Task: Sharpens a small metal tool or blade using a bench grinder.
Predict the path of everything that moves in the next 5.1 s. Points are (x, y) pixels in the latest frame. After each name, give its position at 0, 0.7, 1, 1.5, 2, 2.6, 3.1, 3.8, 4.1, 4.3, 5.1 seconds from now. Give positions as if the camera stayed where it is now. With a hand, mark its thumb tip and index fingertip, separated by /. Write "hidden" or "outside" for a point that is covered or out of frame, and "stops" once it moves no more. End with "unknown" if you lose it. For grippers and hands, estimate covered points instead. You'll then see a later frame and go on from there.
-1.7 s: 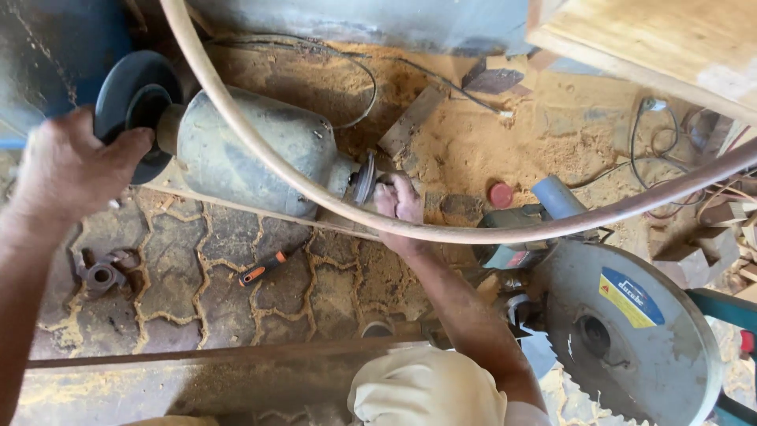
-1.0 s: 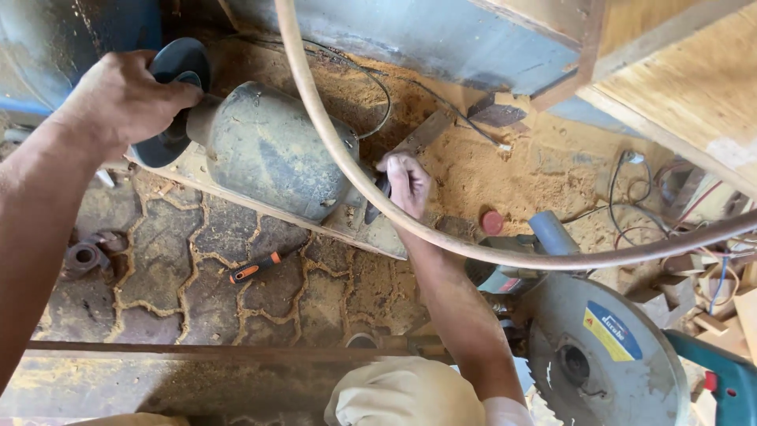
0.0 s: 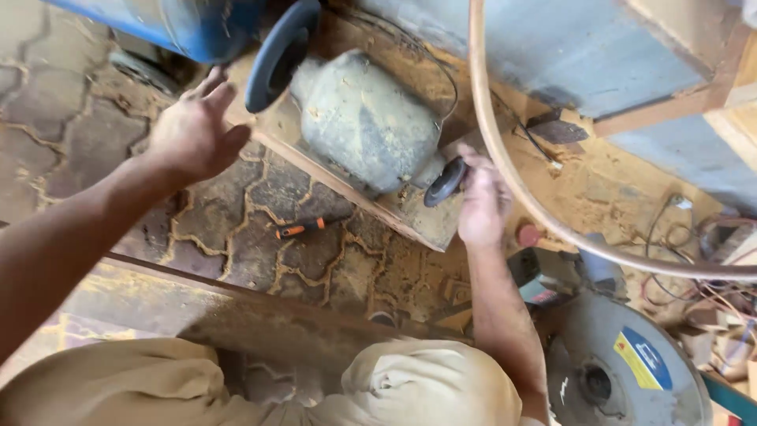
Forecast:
grey bench grinder on wooden base: (367, 124) (373, 112) (357, 110) (358, 109) (338, 99) stops
dark power cord with plug: (447, 76) (447, 76) (447, 76) (447, 76) (447, 76) (447, 76) (447, 76) (433, 83) (431, 95) (375, 39) (298, 126)
left hand: (243, 131)/(229, 101) (330, 176)/(304, 154) (330, 169)/(306, 164) (237, 218)/(222, 205) (214, 190)/(208, 166) outside (198, 137)/(182, 144) (176, 185)/(162, 187) (168, 59)/(168, 62) outside (383, 256)/(383, 220)
right hand: (493, 175)/(478, 172) (416, 223)/(419, 223) (403, 226)/(408, 222) (403, 235)/(406, 230) (395, 224)/(402, 223) (401, 230)/(400, 225) (454, 165)/(451, 168) (474, 43)/(470, 47) (473, 57)/(466, 45) (431, 77)/(423, 58) (431, 44)/(361, 33)

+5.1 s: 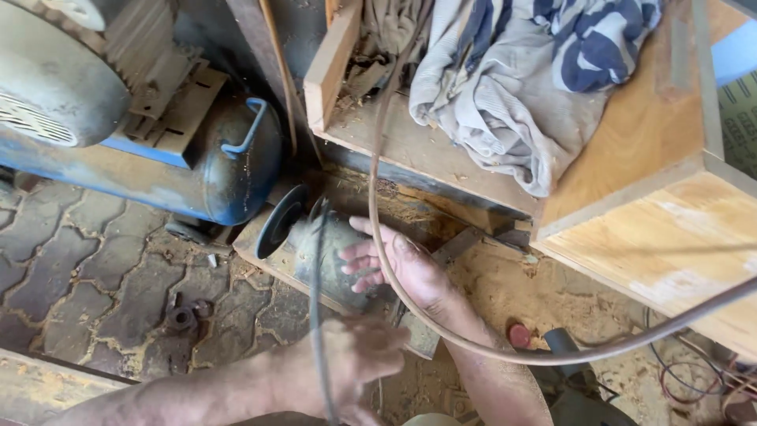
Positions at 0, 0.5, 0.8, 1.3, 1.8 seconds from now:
dark power cord with plug: (316, 296) (272, 300) (283, 202) (337, 241) (311, 185)
left hand: (382, 398)/(378, 369) (341, 401)/(342, 376) (321, 354)/(319, 344) (208, 18)/(233, 20) (261, 40)/(280, 45)
right hand: (397, 235)/(353, 227) (333, 225)/(295, 241) (308, 214)/(293, 214) (314, 106)/(310, 96) (292, 74)/(280, 57)

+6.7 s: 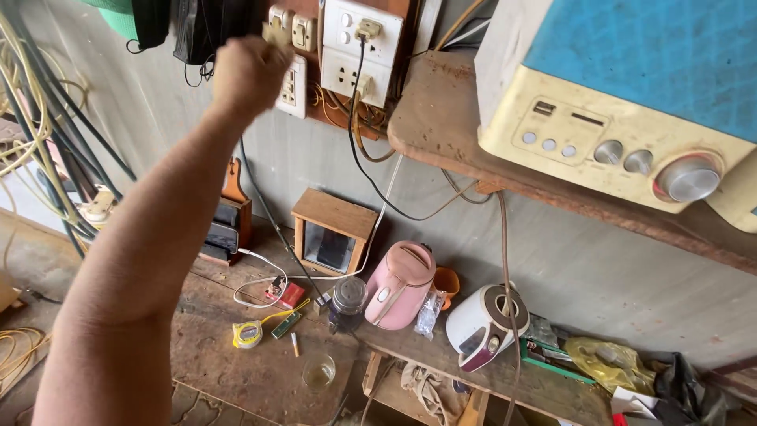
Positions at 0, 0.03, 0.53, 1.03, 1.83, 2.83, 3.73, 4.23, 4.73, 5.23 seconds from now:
dark power cord with plug: (263, 207) (268, 203) (337, 184) (386, 187) (397, 335) stops
left hand: (283, 44)/(277, 75) (298, 48)/(291, 77) (386, 63)/(384, 64) (476, 110)/(472, 97) (406, 339)/(398, 322) outside (294, 355)/(292, 351) (298, 367)/(295, 355) (297, 364)/(291, 349) (294, 378)/(288, 363)

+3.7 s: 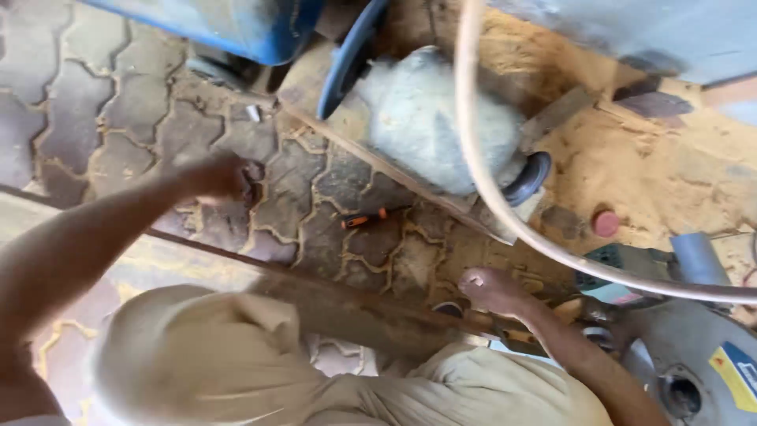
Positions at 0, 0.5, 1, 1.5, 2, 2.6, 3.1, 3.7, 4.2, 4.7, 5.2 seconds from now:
rusty metal cutter head: (246, 183) (258, 167) (256, 177) (255, 184) (263, 185) (262, 191) (356, 231) (509, 277) (513, 259) (521, 259) (533, 253)
left hand: (235, 171)/(231, 165) (271, 188)/(252, 168) (266, 182)/(237, 161) (274, 210)/(247, 187) (280, 207)/(255, 186) (279, 196)/(253, 177) (365, 244)/(375, 219) (535, 277)/(530, 285) (505, 270)/(507, 273) (519, 248)/(524, 256) (535, 238)/(539, 245)
right hand: (461, 288)/(462, 285) (471, 307)/(470, 306) (465, 309)/(467, 303) (468, 305)/(468, 296) (470, 302)/(476, 299) (466, 308)/(472, 301) (471, 308)/(464, 284) (516, 291)/(511, 285) (500, 293)/(520, 280) (556, 261)/(534, 254) (565, 246)/(550, 238)

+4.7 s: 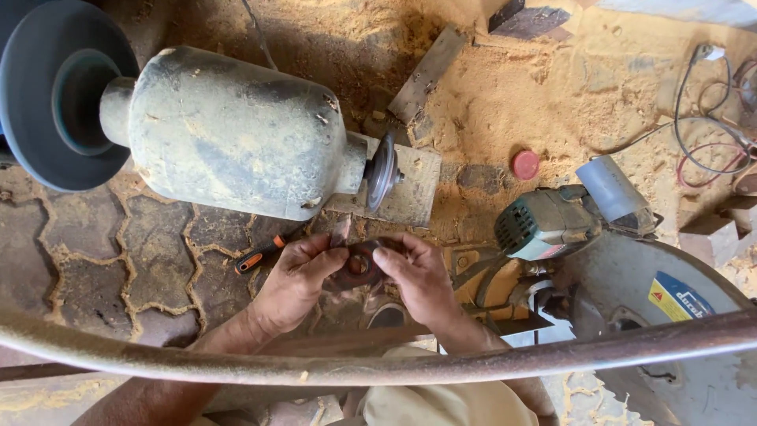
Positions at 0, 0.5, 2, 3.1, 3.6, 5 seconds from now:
rusty metal cutter head: (358, 263) (366, 252) (380, 245) stops
left hand: (343, 257)/(356, 261) (350, 243)/(365, 244) (366, 239)/(378, 243) (369, 243)/(383, 243) stops
right hand: (381, 257)/(369, 252) (387, 236)/(377, 229) (406, 226)/(395, 219) (413, 230)/(402, 225) (411, 235)/(403, 231) (406, 236)/(401, 223)

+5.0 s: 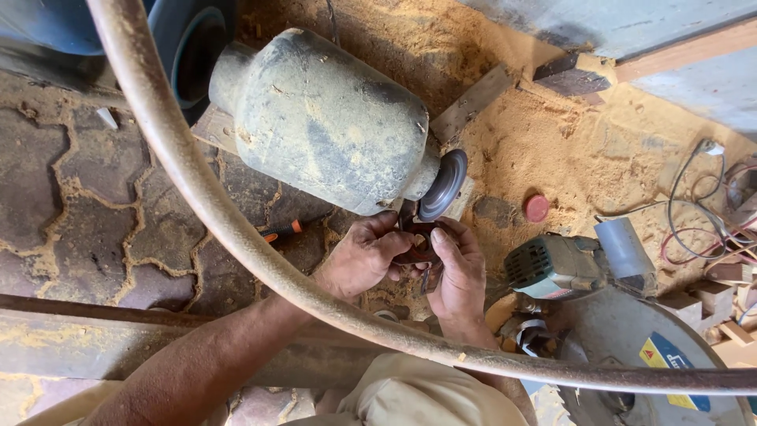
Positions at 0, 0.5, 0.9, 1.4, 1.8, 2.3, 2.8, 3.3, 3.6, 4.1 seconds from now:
rusty metal cutter head: (418, 243) (415, 243) (415, 246) (416, 252) (413, 263) (416, 240) (419, 241) (421, 247) (419, 255) (387, 293)
left hand: (406, 237)/(419, 239) (409, 236)/(419, 241) (404, 243)/(418, 241) (405, 249)/(418, 246) (401, 262)/(415, 264) (408, 238)/(418, 228) (410, 238)/(420, 228) (411, 245)/(424, 238) (409, 254)/(419, 252) (369, 297)/(381, 290)
right hand: (441, 235)/(435, 223) (440, 235)/(434, 223) (439, 239)/(435, 226) (438, 244)/(436, 232) (436, 260)/(433, 243) (441, 233)/(434, 219) (442, 234)/(437, 221) (443, 241)/(442, 228) (441, 250)/(439, 236) (391, 296)/(406, 271)

